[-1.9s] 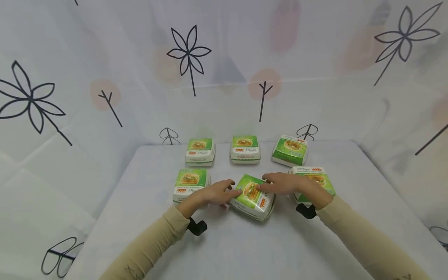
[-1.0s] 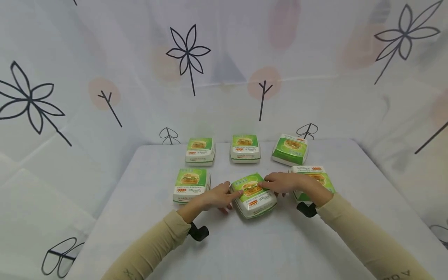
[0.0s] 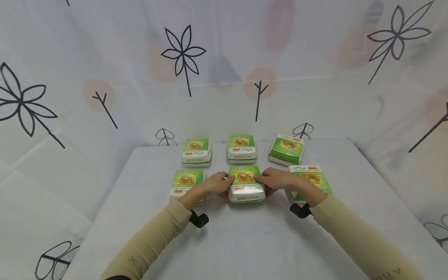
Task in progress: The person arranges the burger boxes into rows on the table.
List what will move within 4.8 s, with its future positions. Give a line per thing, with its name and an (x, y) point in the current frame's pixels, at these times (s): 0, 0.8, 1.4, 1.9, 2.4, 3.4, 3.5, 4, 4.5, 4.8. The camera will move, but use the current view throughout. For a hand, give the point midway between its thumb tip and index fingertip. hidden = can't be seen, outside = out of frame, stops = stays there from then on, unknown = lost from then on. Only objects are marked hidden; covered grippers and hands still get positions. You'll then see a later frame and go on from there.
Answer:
left hand: (239, 181) (236, 170) (258, 152) (275, 145) (281, 146) (281, 149) (280, 149) (281, 152) (282, 152) (284, 156)
right hand: (263, 182) (269, 179) (290, 154) (305, 138) (305, 138) (305, 146) (306, 148) (305, 145) (305, 149) (300, 141)

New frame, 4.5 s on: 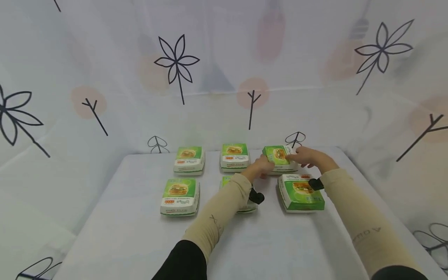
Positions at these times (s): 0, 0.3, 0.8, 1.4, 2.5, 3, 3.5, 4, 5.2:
left hand: (275, 160) (277, 164) (274, 160) (273, 157) (273, 158) (271, 154) (274, 151) (280, 162) (293, 187)
right hand: (298, 156) (293, 149) (297, 149) (298, 154) (295, 160) (291, 155) (299, 155) (309, 163) (315, 177)

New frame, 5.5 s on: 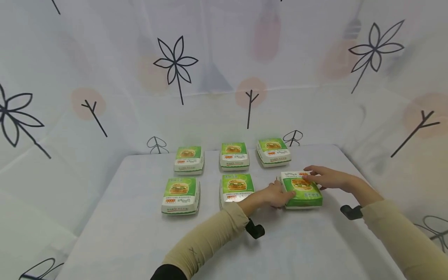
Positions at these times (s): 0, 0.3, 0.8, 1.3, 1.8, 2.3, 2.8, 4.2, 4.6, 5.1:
left hand: (293, 190) (293, 190) (291, 193) (288, 185) (285, 181) (286, 184) (288, 182) (286, 181) (282, 185) (283, 183)
right hand: (311, 176) (311, 177) (314, 177) (314, 181) (308, 182) (308, 174) (309, 179) (307, 183) (306, 180) (307, 185)

